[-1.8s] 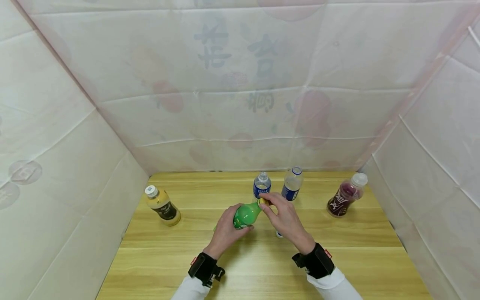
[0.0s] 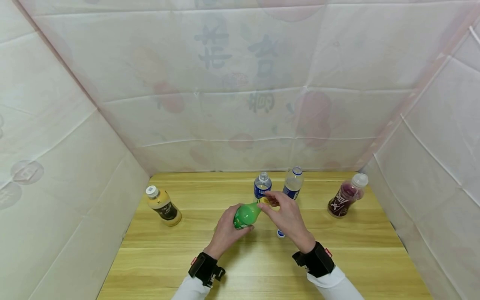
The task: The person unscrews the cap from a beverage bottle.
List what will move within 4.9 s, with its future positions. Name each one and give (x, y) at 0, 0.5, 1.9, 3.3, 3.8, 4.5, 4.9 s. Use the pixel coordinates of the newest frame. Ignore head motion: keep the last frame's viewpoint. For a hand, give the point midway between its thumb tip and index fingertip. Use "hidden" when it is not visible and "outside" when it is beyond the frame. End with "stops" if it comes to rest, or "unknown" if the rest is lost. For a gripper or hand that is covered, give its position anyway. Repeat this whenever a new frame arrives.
green soda bottle: (245, 216) (245, 216) (245, 216) (237, 212) stops
yellow bottle cap: (264, 202) (263, 202) (264, 202) (273, 218) (269, 224) (266, 230) (266, 232)
left hand: (245, 219) (244, 219) (244, 220) (235, 215) stops
right hand: (258, 202) (258, 203) (258, 203) (267, 222) (263, 229) (260, 233) (260, 235)

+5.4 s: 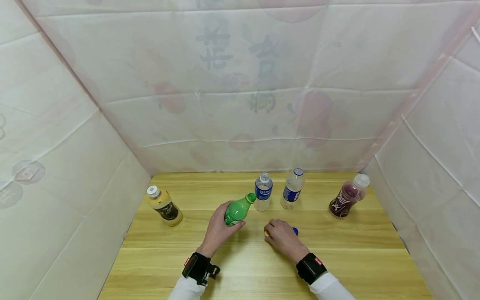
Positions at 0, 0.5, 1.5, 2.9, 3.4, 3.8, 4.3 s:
green soda bottle: (237, 212) (234, 208) (230, 192) stops
left hand: (235, 215) (234, 212) (230, 190) (215, 187) (205, 204) (189, 215) (160, 223)
right hand: (262, 237) (262, 236) (279, 225) (278, 227) stops

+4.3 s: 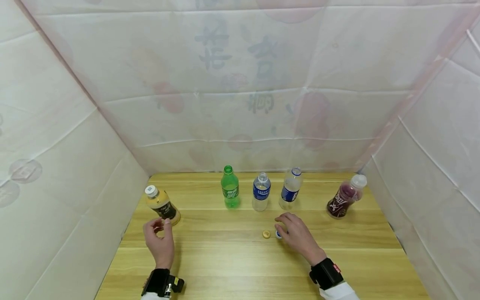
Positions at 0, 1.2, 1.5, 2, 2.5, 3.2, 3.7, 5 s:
yellow juice bottle with black label: (163, 207) (161, 205) (161, 205) (183, 207) (207, 211) (233, 215) (239, 219) (243, 224)
white bottle cap: (151, 191) (151, 191) (151, 191) (184, 190) (216, 195) (249, 204) (257, 209) (262, 213)
left hand: (158, 222) (156, 203) (158, 204) (182, 207) (203, 212) (228, 218) (234, 222) (239, 227)
right hand: (273, 227) (272, 226) (272, 226) (272, 226) (273, 215) (264, 204) (257, 203) (254, 214)

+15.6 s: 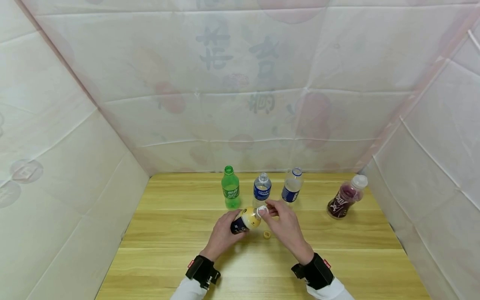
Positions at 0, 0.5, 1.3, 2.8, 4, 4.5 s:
yellow juice bottle with black label: (245, 223) (244, 223) hidden (230, 218) stops
white bottle cap: (263, 212) (262, 212) (262, 212) (259, 223) (252, 232) (251, 234)
right hand: (260, 209) (258, 213) (258, 215) (252, 226) (246, 237) (245, 238)

